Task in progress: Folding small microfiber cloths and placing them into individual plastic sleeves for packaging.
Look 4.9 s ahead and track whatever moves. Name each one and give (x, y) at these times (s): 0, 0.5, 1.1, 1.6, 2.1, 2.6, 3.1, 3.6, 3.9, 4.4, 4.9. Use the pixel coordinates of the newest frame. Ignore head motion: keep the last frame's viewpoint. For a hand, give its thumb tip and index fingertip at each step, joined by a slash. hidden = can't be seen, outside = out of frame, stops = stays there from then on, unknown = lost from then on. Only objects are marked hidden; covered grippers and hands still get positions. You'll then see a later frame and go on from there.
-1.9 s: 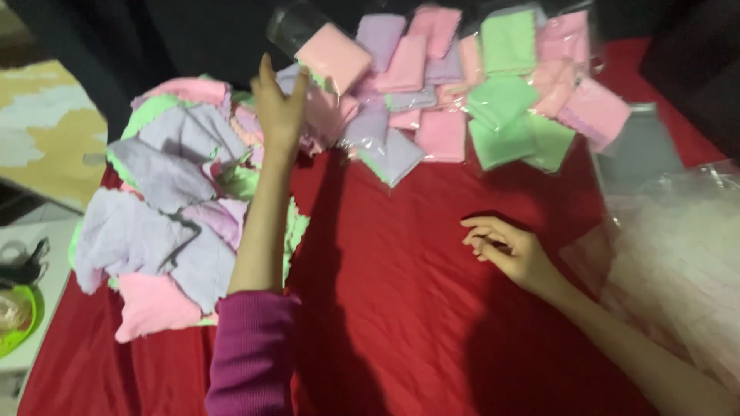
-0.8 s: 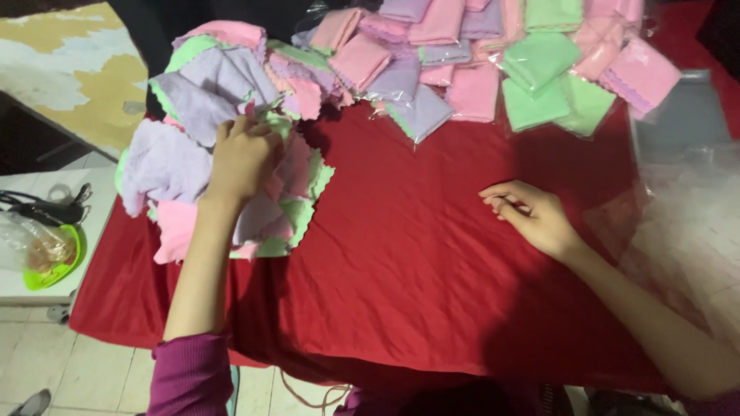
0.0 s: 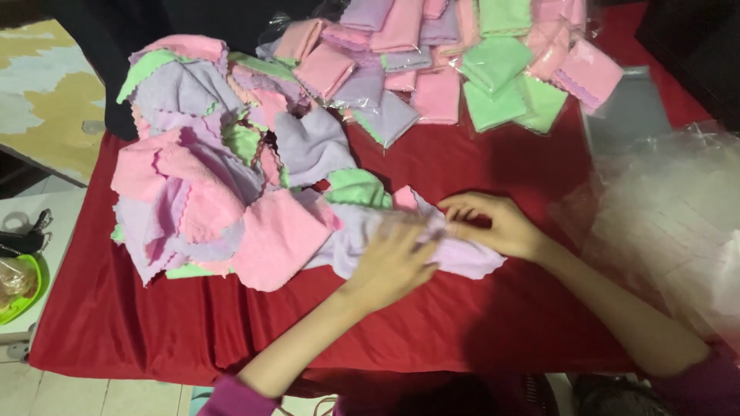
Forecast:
pink and lilac two-sided cloth: (445, 237) (400, 216) (424, 204) (423, 200) (425, 198) (427, 196) (443, 198) (443, 201) (419, 207) (418, 226) (428, 212)
bunch of loose pastel cloths: (225, 179) (210, 173) (207, 168) (200, 161) (206, 157) (209, 163) stops
left hand: (438, 265)/(438, 243) (278, 207)/(268, 158) (289, 182)/(263, 147) (320, 159)/(314, 146) (156, 97)/(144, 106) (255, 159)/(238, 161) (416, 205)/(414, 206) (412, 227)/(408, 223) (309, 165)/(316, 167) (356, 242)/(355, 197) (362, 242)/(348, 178)
right hand: (450, 230)/(441, 205) (457, 221)/(453, 211) (481, 194)/(482, 172) (478, 201)/(479, 179) (480, 196)/(482, 169) (484, 189)/(489, 168) (488, 178)/(488, 163) (492, 204)/(491, 179) (514, 176)/(508, 168) (478, 220)/(473, 190) (494, 230)/(484, 163)

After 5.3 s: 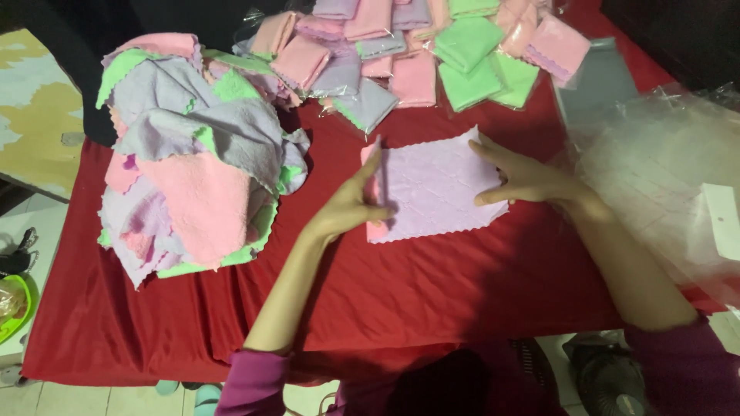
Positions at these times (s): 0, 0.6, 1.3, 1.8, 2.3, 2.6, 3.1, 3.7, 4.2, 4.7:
left hand: (407, 216)/(391, 143) (440, 174)/(431, 134) (403, 225)/(385, 163) (403, 239)/(385, 162) (404, 234)/(388, 165) (406, 233)/(388, 163) (405, 228)/(390, 164) (400, 213)/(391, 163) (401, 222)/(393, 169) (403, 229)/(393, 169)
right hand: (480, 206)/(464, 137) (477, 198)/(469, 142) (476, 199)/(469, 142) (482, 187)/(475, 135) (424, 168)/(433, 168) (417, 171)/(423, 162) (429, 178)/(432, 160) (459, 157)/(462, 149) (475, 174)/(490, 171) (476, 176)/(490, 173)

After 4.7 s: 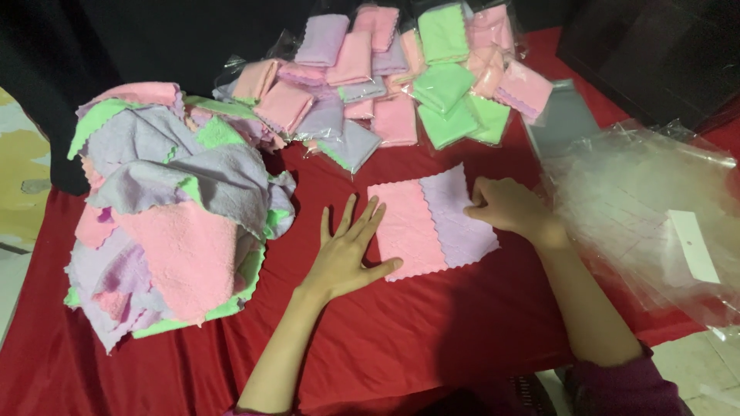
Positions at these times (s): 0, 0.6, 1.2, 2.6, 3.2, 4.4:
pink and lilac two-sided cloth: (434, 224) (415, 228) (409, 232) (402, 229) (401, 232) (398, 226)
left hand: (400, 268)/(385, 208) (401, 274)/(380, 210) (372, 218)/(378, 200) (385, 230)/(386, 197) (382, 226)/(385, 195) (379, 280)/(379, 242)
right hand: (465, 210)/(477, 206) (420, 202)/(424, 198) (438, 216)/(426, 203) (427, 280)/(418, 256) (436, 233)/(418, 220) (430, 244)/(420, 238)

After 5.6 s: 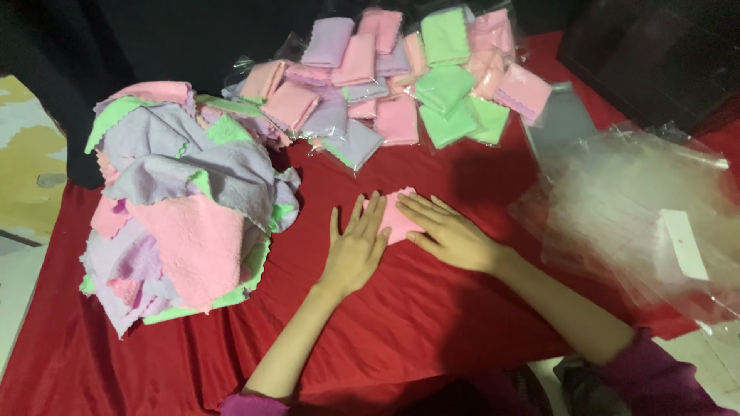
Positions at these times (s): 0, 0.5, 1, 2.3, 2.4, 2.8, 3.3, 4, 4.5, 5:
clear plastic sleeve: hidden hidden hidden (349, 179) (352, 181) (354, 180) (366, 185) (373, 183) (380, 189) (388, 189)
left hand: (387, 231)/(385, 199) (356, 211)/(360, 189) (358, 216)/(361, 197) (343, 195)/(351, 174) (342, 194)/(350, 174) (346, 194)/(354, 173) (360, 198)/(358, 173) (319, 193)/(325, 177) (329, 191)/(332, 179) (336, 193)/(338, 181)
right hand: (409, 236)/(395, 206) (602, 190)/(605, 164) (611, 178)/(607, 169) (430, 197)/(419, 187) (425, 198)/(418, 190) (389, 232)/(374, 211) (383, 231)/(372, 211) (385, 234)/(369, 211) (387, 234)/(368, 216) (393, 230)/(370, 218)

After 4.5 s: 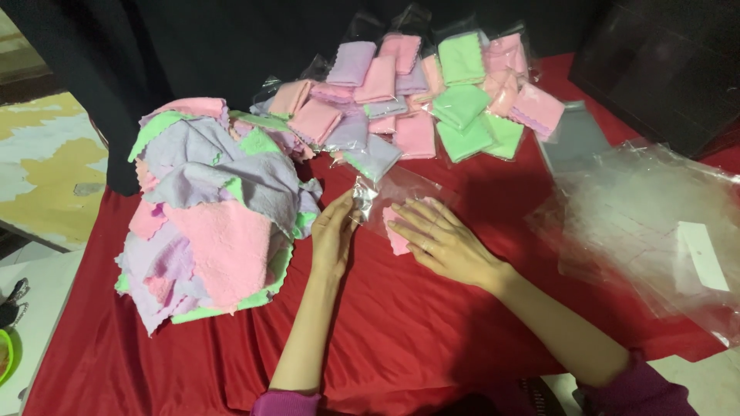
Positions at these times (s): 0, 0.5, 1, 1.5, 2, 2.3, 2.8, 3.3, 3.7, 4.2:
pink and lilac two-sided cloth: (407, 226) (407, 226) (407, 226) (407, 226) (407, 226) (407, 226) (407, 226) (409, 227) (409, 225) (425, 214)
clear plastic sleeve: (399, 201) (406, 201) (406, 199) (405, 200) (401, 204) (396, 204) (383, 210) (355, 196) (359, 196) (366, 208)
left hand: (349, 202)/(353, 192) (356, 204)/(358, 193) (352, 204)/(356, 195) (350, 204)/(349, 192) (352, 203)/(355, 195) (354, 206)/(355, 198) (381, 210)/(374, 186) (337, 203)/(329, 176) (338, 204)/(332, 175) (350, 210)/(338, 173)
right hand: (405, 243)/(388, 225) (411, 239)/(389, 228) (413, 238)/(390, 227) (415, 235)/(392, 225) (411, 239)/(389, 230) (410, 240)/(388, 230) (396, 245)/(381, 216) (419, 246)/(412, 226) (415, 251)/(403, 225) (440, 196)/(431, 193)

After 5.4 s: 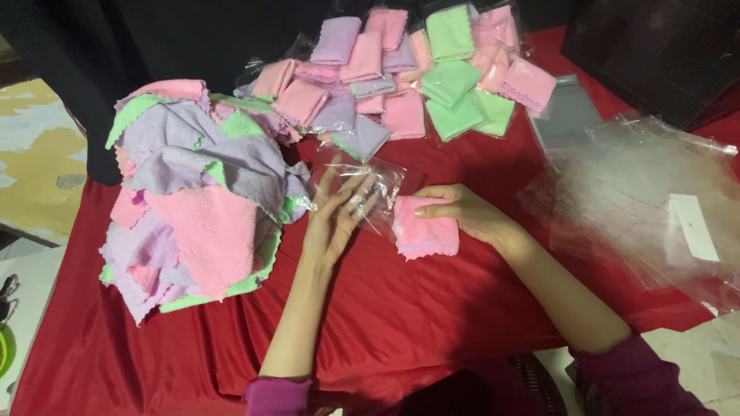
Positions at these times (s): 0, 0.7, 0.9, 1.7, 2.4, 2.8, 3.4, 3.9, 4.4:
pink and lilac two-sided cloth: (425, 225) (427, 220) (427, 216) (416, 198) (419, 191) (419, 191) (405, 191) (402, 185) (398, 191)
clear plastic sleeve: (358, 191) (369, 194) (373, 191) (367, 180) (368, 173) (368, 173) (368, 179) (374, 182) (370, 187)
left hand: (351, 192)/(338, 159) (370, 214)/(366, 169) (371, 208)/(366, 167) (385, 207)/(379, 180) (390, 210)/(383, 182) (394, 212)/(387, 184) (390, 204)/(380, 178) (407, 212)/(388, 206) (381, 198)/(377, 182)
right hand: (414, 213)/(405, 203) (417, 205)/(411, 183) (421, 201)/(415, 192) (421, 188)/(415, 177) (417, 202)/(414, 181) (415, 202)/(414, 179) (415, 204)/(409, 184) (416, 202)/(423, 179) (410, 206)/(412, 177)

